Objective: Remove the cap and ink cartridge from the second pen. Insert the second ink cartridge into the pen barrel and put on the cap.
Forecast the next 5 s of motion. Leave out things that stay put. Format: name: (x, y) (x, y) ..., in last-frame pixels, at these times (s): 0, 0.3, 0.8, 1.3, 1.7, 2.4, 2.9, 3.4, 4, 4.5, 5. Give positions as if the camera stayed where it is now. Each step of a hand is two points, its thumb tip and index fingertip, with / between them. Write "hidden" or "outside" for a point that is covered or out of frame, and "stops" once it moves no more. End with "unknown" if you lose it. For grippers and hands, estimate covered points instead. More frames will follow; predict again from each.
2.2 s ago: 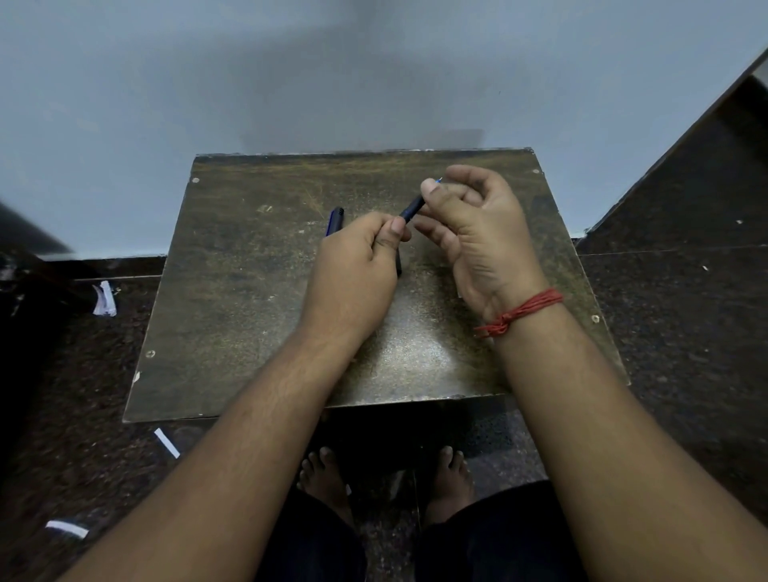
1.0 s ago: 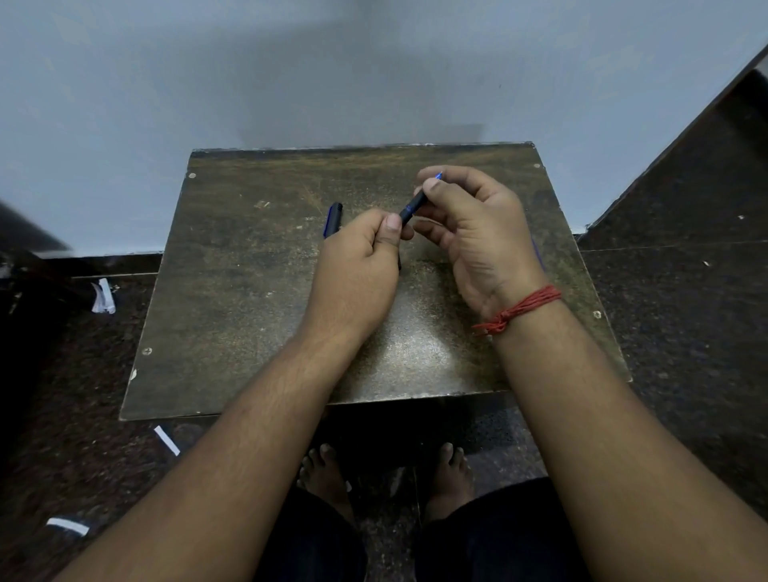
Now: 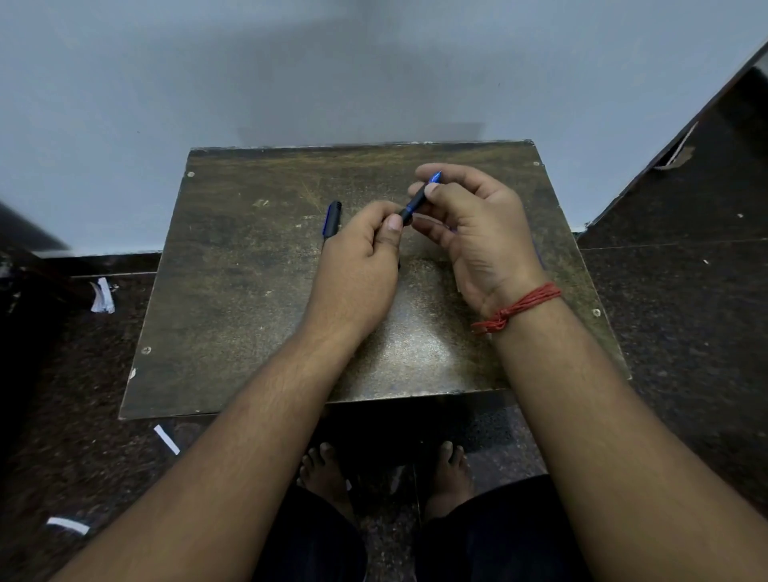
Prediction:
black pen barrel: (403, 218) (403, 219) (401, 220) (390, 212) (362, 200) (380, 204) (396, 212) (401, 215) stops
black and blue pen tip section: (421, 196) (421, 195) (430, 188) (494, 158) (415, 233) (416, 253) stops
blue ink cartridge: hidden hidden (408, 213) (407, 189) (373, 173) (397, 176) (418, 183) (481, 165) (515, 201) (538, 199) hidden
left hand: (394, 214)/(415, 223) (393, 215)/(415, 216) (393, 215)/(417, 209) (380, 207)/(402, 197) (350, 196)/(371, 184) (369, 200)/(390, 191) (388, 212)/(407, 217) (394, 212)/(411, 219) (390, 214)/(409, 222) stops
right hand: (427, 196)/(419, 179) (429, 195)/(429, 174) (439, 190)/(432, 168) (499, 150)/(504, 141) (406, 228)/(423, 216) (429, 172)/(429, 192) (401, 192)/(408, 212) (507, 148)/(498, 155) (508, 184)/(512, 197) (533, 207)/(542, 216) (532, 205)/(542, 218)

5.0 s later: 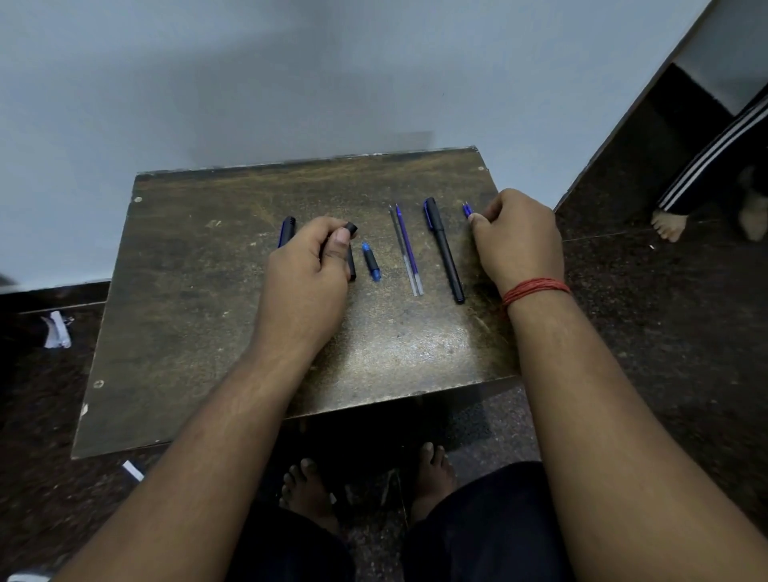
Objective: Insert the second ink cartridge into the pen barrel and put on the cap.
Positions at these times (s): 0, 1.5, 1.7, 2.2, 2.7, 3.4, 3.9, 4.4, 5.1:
black pen barrel: (349, 229) (347, 226) (347, 227) (349, 228) (338, 221) (337, 226) (346, 233) (344, 229) (319, 218)
black and blue pen tip section: (371, 262) (371, 262) (371, 262) (371, 262) (371, 262) (371, 262) (371, 262) (371, 262) (369, 236)
blue ink cartridge: (409, 248) (397, 226) (392, 226) (390, 226) (345, 226) (387, 203) (400, 191) (378, 188) (336, 189)
left hand: (340, 228)/(359, 237) (338, 223)/(357, 232) (338, 225)/(356, 233) (340, 226)/(359, 235) (328, 221)/(353, 225) (327, 225)/(348, 224) (339, 231)/(357, 232) (340, 230)/(355, 229) (311, 222)/(325, 220)
right hand: (477, 208)/(488, 220) (405, 232)/(421, 246) (403, 232)/(417, 248) (395, 232)/(410, 248) (354, 225)/(352, 225) (392, 189)/(390, 193) (408, 178)/(404, 180) (365, 202)/(387, 161) (364, 235)/(367, 226)

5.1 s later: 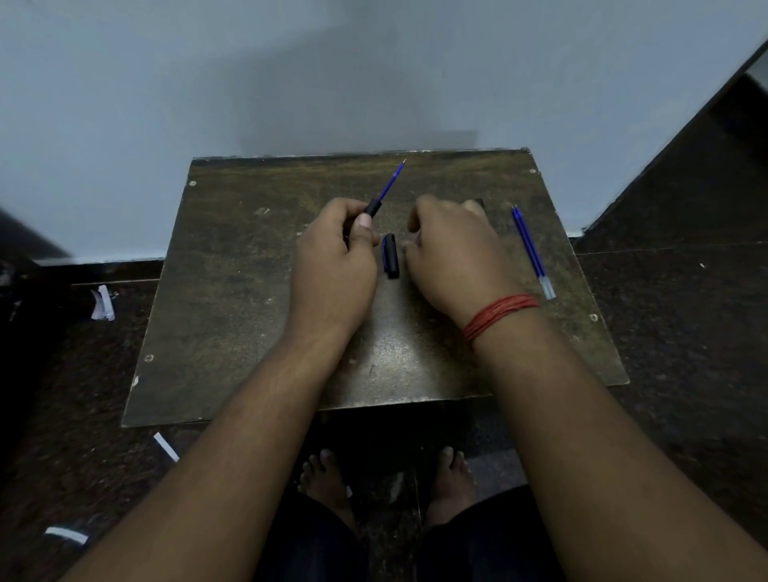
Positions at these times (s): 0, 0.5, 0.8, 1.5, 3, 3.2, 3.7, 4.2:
black pen barrel: (370, 212) (370, 210) (381, 217) (394, 227) (392, 228) (396, 225) stops
black and blue pen tip section: (417, 233) (418, 213) (457, 175) (459, 178) (414, 204) stops
blue ink cartridge: (390, 184) (389, 183) (405, 191) (422, 205) hidden hidden hidden hidden
left hand: (361, 216)/(375, 214) (360, 214)/(375, 215) (372, 219)/(387, 221) (386, 230)/(399, 229) (381, 223)/(403, 227) (389, 223)/(410, 228) stops
right hand: (411, 232)/(414, 223) (420, 213)/(412, 196) (461, 170)/(459, 163) (466, 173)/(462, 166) (414, 191)/(418, 201) (418, 178)/(430, 200) (421, 176)/(429, 201) (424, 180)/(428, 194)

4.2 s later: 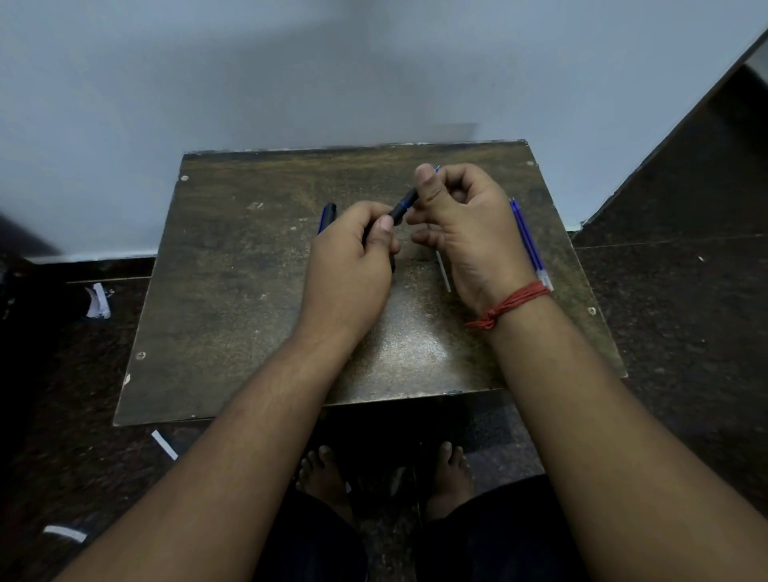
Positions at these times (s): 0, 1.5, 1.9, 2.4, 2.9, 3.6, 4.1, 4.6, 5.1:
black pen barrel: (394, 217) (391, 214) (393, 215) (395, 216) (367, 207) (354, 199) (388, 216) stops
black and blue pen tip section: (410, 198) (411, 193) (412, 194) (411, 199) (385, 180) (369, 172) (409, 191) hidden hidden
black pen cap with blue clip: (389, 255) (389, 255) (389, 255) (389, 255) (389, 255) (377, 230) (482, 154) (414, 187) (411, 168)
left hand: (384, 215)/(405, 218) (384, 212)/(403, 212) (388, 215)/(403, 210) (392, 219)/(404, 214) (364, 209)/(375, 206) (347, 201)/(358, 201) (384, 219)/(396, 217) (381, 223)/(397, 220) (382, 222)/(392, 216)
right hand: (419, 172)/(424, 186) (422, 177)/(410, 175) (427, 174)/(408, 178) (422, 172)/(416, 186) (450, 175)/(440, 175) (378, 236)/(381, 216) (473, 156)/(484, 140) (416, 185)/(406, 170) (388, 190)/(406, 175)

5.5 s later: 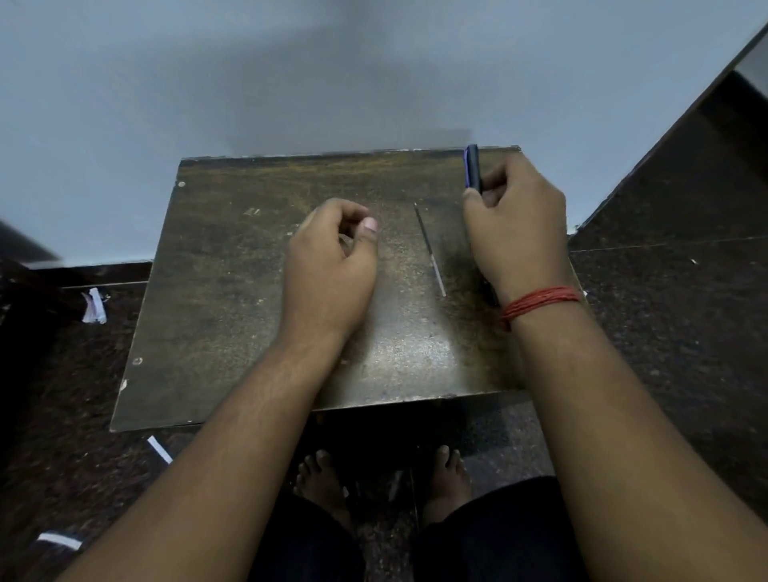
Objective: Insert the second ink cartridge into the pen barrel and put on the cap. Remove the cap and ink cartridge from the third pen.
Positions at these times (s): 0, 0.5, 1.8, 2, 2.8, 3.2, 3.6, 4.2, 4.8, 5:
black pen barrel: (476, 194) (452, 230) hidden hidden hidden (459, 273) hidden hidden hidden hidden
black pen cap with blue clip: (472, 169) (444, 215) hidden hidden hidden (442, 212) (442, 212) hidden hidden hidden
black pen barrel: (305, 315) (305, 315) (353, 230) (372, 234) (374, 234) (369, 223) (347, 218) (364, 223) (370, 239) (390, 240)
black pen cap with blue clip: (323, 220) (323, 220) (378, 205) (394, 210) (401, 203) (477, 159) (391, 231) (387, 266) stops
black and blue pen tip section: hidden hidden hidden hidden hidden (387, 203) (349, 191) (375, 197) (400, 215) (417, 219)
left hand: (368, 220)/(371, 216) (307, 220)/(305, 220) (362, 228)/(354, 225) (381, 232)/(375, 232) (388, 220)/(394, 240) (379, 218)/(388, 236) (346, 213)/(366, 210) (359, 220)/(378, 229) (373, 237)/(383, 238) (385, 236)/(393, 258)
right hand: (470, 187)/(479, 188) (447, 221)/(462, 218) (399, 181)/(405, 193) (396, 186)/(395, 207) (405, 195)/(392, 206) (492, 149)/(474, 154) (381, 230)/(405, 217) (388, 182)/(394, 211) (383, 222)/(388, 223) (400, 222)/(404, 223)

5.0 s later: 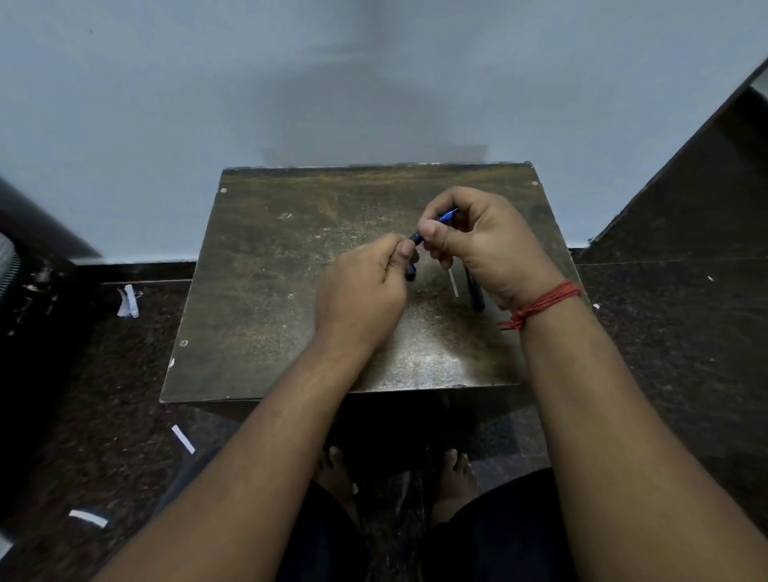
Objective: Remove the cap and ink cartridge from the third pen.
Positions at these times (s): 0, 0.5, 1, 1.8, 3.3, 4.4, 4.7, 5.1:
black pen barrel: (410, 242) (394, 237) (397, 233) (397, 233) (401, 231) (371, 221) (347, 214) (355, 215)
black and blue pen tip section: (434, 226) (409, 216) (411, 214) (409, 212) (413, 209) (447, 202) (387, 252) (381, 266)
left hand: (406, 239)/(412, 260) (386, 234)/(404, 258) (389, 231)/(409, 255) (389, 230)/(412, 256) (390, 229)/(414, 252) (363, 221)/(376, 206) (339, 215)/(353, 200) (345, 216)/(361, 203)
right hand: (419, 228)/(423, 228) (409, 210)/(434, 192) (405, 205)/(429, 187) (410, 204)/(424, 188) (422, 209)/(430, 187) (446, 198)/(459, 189) (384, 249)/(392, 242) (387, 232)/(394, 234)

